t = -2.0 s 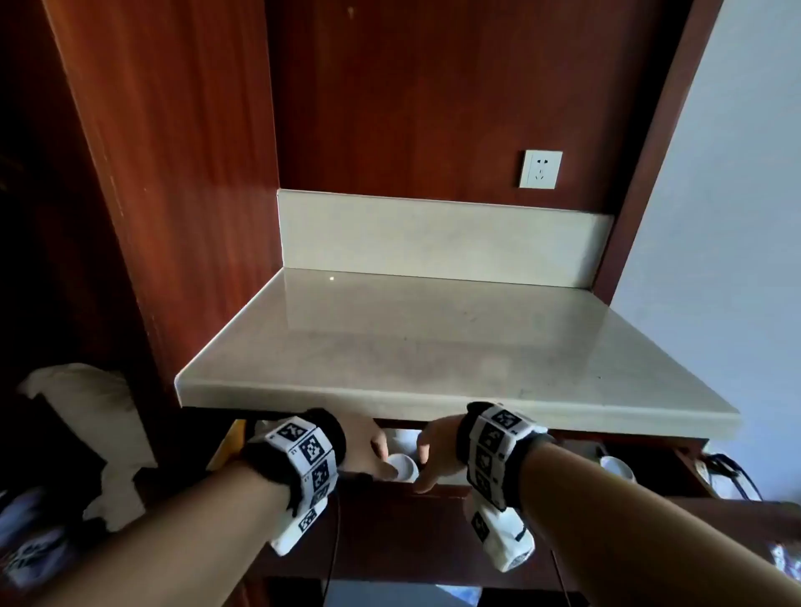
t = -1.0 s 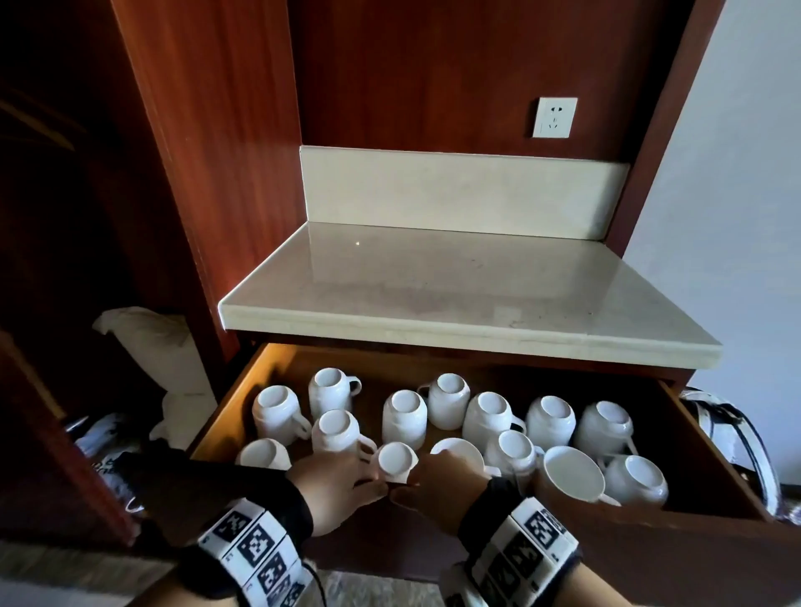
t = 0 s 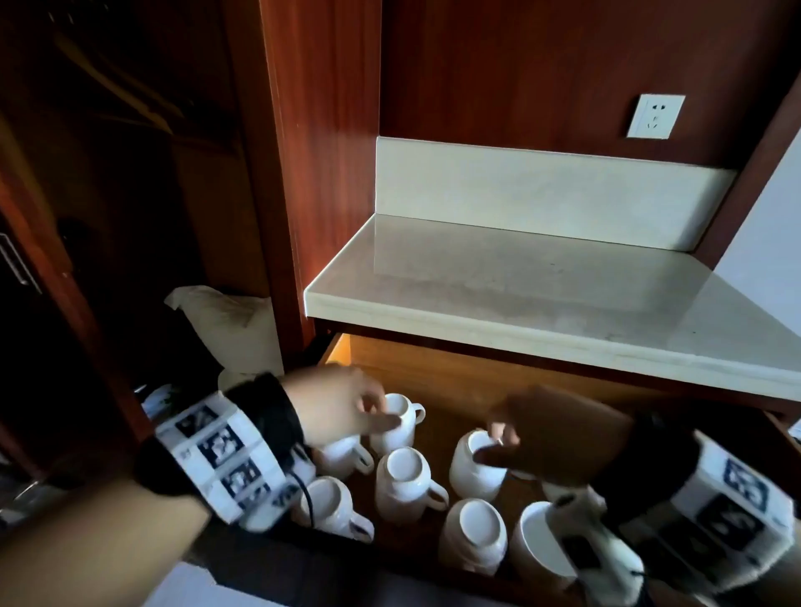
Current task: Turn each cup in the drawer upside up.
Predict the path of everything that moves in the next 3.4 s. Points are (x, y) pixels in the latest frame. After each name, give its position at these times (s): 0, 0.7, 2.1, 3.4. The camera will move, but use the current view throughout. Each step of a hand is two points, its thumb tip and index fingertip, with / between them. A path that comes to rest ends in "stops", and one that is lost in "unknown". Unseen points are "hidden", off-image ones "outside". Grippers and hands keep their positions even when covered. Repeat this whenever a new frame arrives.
white cup: (338, 456) (327, 442) (347, 388) (341, 378)
white cup: (393, 422) (393, 422) (390, 420) (422, 297)
left hand: (408, 420)/(387, 418) (321, 378)/(306, 388) (343, 418)/(362, 364) (406, 328)/(410, 269)
right hand: (466, 450)/(486, 438) (335, 456)/(329, 404) (407, 434)/(389, 387) (436, 299)/(424, 301)

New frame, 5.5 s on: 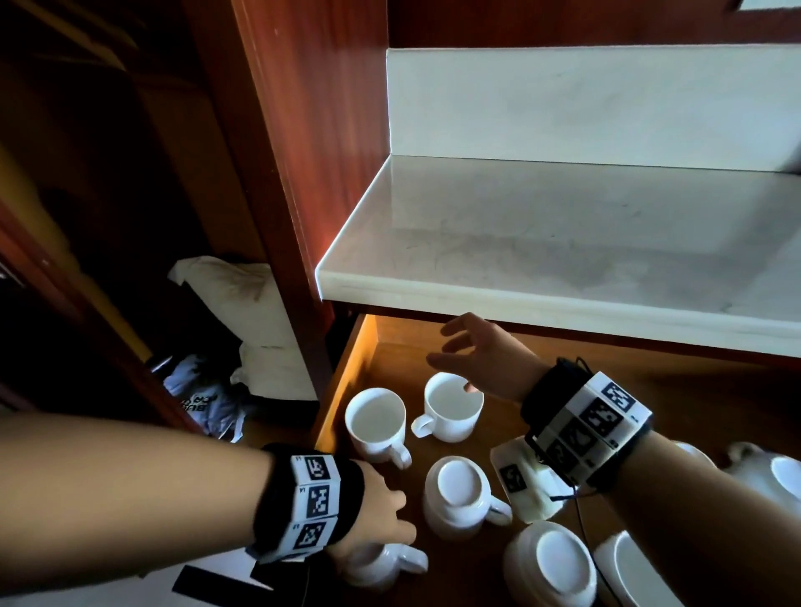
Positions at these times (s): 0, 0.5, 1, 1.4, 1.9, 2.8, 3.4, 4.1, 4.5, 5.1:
white cup: hidden hidden (396, 479) (425, 374) (367, 504) (370, 529) stops
white cup: (458, 497) (458, 497) (458, 497) (458, 497) (458, 497) (458, 497) (467, 513) (498, 396) (452, 482) (453, 488)
right hand: (423, 357)/(438, 332) (420, 357)/(435, 332) (453, 365)/(455, 364) (450, 363)/(422, 340) (371, 563)/(355, 463) (451, 473)/(450, 397) (533, 468)/(541, 413) (489, 433)/(509, 355) (461, 514)/(442, 425) (466, 527)/(464, 435)

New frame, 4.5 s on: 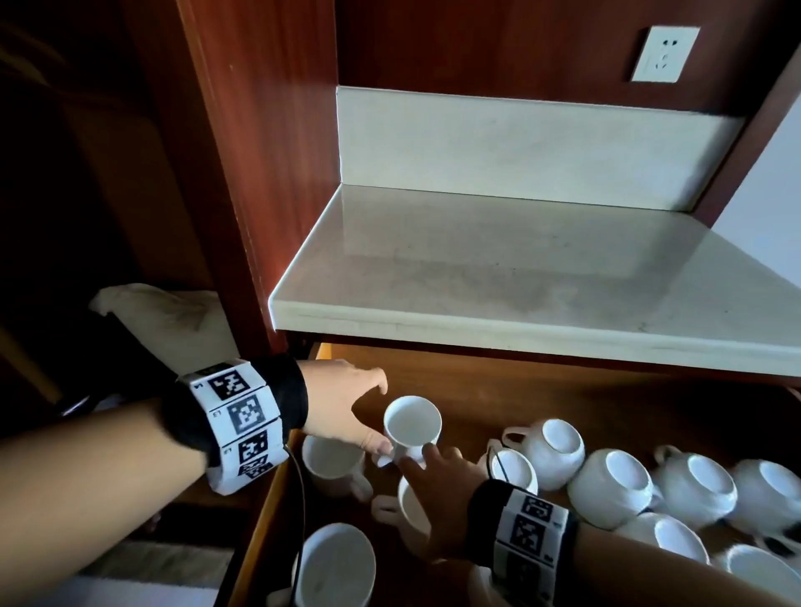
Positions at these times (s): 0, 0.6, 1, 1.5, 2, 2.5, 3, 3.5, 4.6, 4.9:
white cup: (509, 473) (509, 473) (522, 487) (538, 488) (586, 395) (491, 462) (488, 459) (496, 471) stops
white cup: (483, 586) (483, 586) (483, 586) (483, 586) (483, 586) (483, 586) (500, 591) (518, 597) (519, 518) (505, 553)
left hand: (397, 451)/(385, 389) (426, 425)/(429, 402) (518, 496)/(526, 431) (527, 500)/(527, 438) (591, 460)/(545, 326) (477, 492)/(443, 453) unknown
right hand: (426, 543)/(403, 452) (431, 556)/(425, 460) (559, 491)/(556, 430) (608, 485)/(592, 434) (565, 417)/(550, 362) (491, 493)/(473, 420) (484, 489)/(478, 410) (569, 453)/(570, 390) (529, 569)/(511, 467) (518, 590)/(490, 481)

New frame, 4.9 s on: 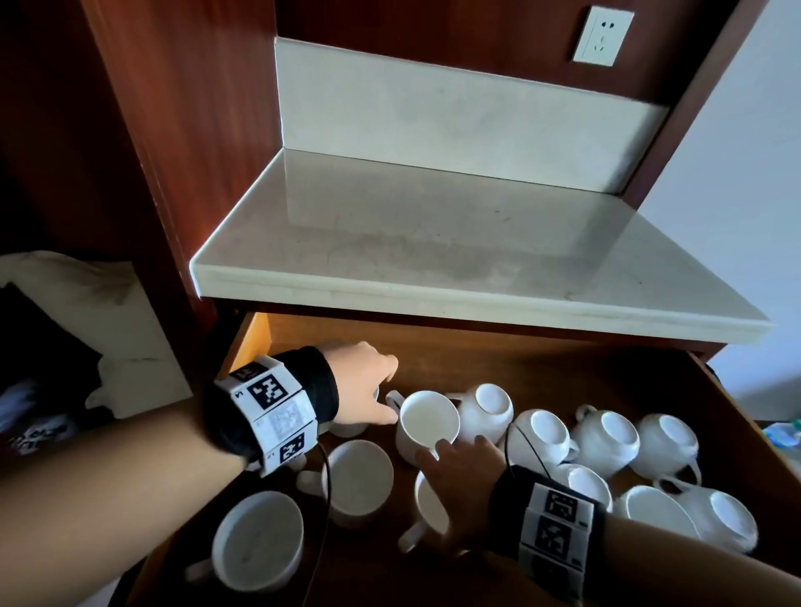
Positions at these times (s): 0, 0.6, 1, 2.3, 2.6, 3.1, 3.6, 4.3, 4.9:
white cup: (484, 413) (484, 413) (493, 424) (475, 398) (470, 396) (511, 389) stops
white cup: (537, 441) (537, 441) (537, 441) (537, 441) (537, 441) (551, 442) (593, 408) (549, 395) (535, 409)
left hand: (399, 409)/(383, 378) (477, 411)/(479, 363) (490, 443)/(504, 403) (422, 361)/(396, 344) (433, 378)/(408, 357) (535, 451)/(566, 395) (588, 434)/(592, 380) (558, 408)/(514, 368) (569, 467)/(544, 416)
right hand: (443, 541)/(422, 444) (460, 516)/(445, 419) (598, 450)/(590, 404) (457, 413)/(460, 365) (461, 420)/(457, 361) (591, 389)/(593, 347) (636, 390)/(626, 344) (536, 412)/(533, 355) (517, 426)/(522, 362)

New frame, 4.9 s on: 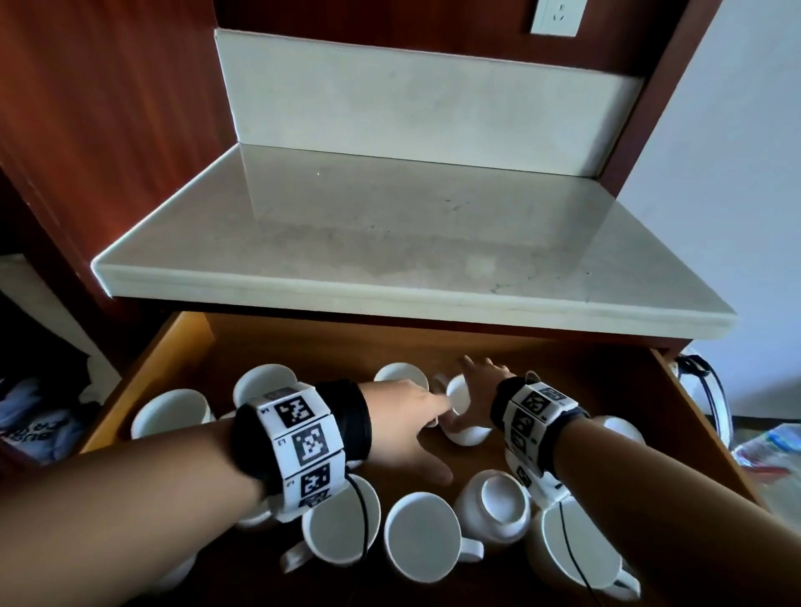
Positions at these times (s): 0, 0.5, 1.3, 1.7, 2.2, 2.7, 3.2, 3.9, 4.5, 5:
white cup: (493, 507) (508, 513) (556, 361) (484, 461) (471, 484) (490, 484) stops
white cup: (547, 443) (547, 443) (547, 443) (547, 443) (547, 443) (555, 451) (615, 413) (555, 424) (547, 442) (556, 448)
white cup: (619, 432) (619, 432) (619, 432) (619, 432) (619, 432) (619, 432) (619, 432) hidden hidden (638, 461)
left hand: (455, 477)/(449, 419) (499, 548)/(505, 477) (562, 410)/(517, 330) (436, 387)/(431, 364) (465, 409)/(462, 389) (568, 470)/(577, 405) (614, 446)/(616, 381) (571, 411)/(526, 382) (574, 421)/(534, 386) (634, 490)/(658, 427)
right hand: (441, 428)/(460, 360) (540, 403)/(557, 340) (581, 369)/(545, 325) (474, 492)/(473, 419) (467, 523)/(457, 426) (626, 458)/(626, 401) (673, 397)/(675, 366) (547, 447)/(540, 380) (534, 464)/(534, 381) (758, 458)/(774, 386)

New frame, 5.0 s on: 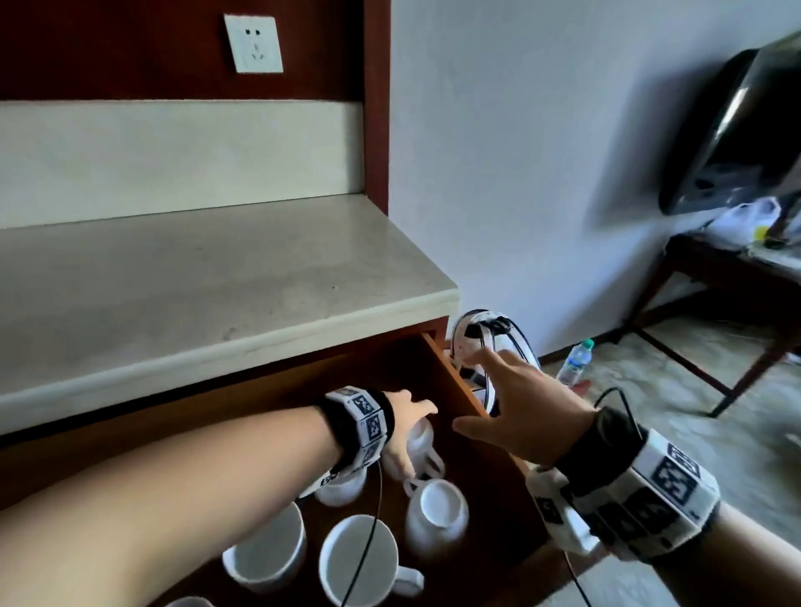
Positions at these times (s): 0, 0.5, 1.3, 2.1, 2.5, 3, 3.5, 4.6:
white cup: (411, 448) (430, 396) (395, 418) (386, 421) stops
white cup: (436, 517) (436, 517) (436, 517) (433, 520) (436, 511) (430, 405) (431, 448) (438, 497)
left hand: (412, 478)/(432, 406) (433, 417)/(428, 368) (328, 418)/(311, 405) (303, 463)/(290, 454) (316, 478)/(307, 461) (399, 419)/(370, 354) (436, 483)/(438, 394) (392, 466)/(374, 417)
right hand: (447, 420)/(456, 349) (463, 417)/(468, 344) (387, 441)/(392, 380) (427, 545)/(420, 475) (432, 523)/(424, 479) (420, 446)/(421, 385) (423, 432)/(406, 371) (390, 412)/(383, 372)

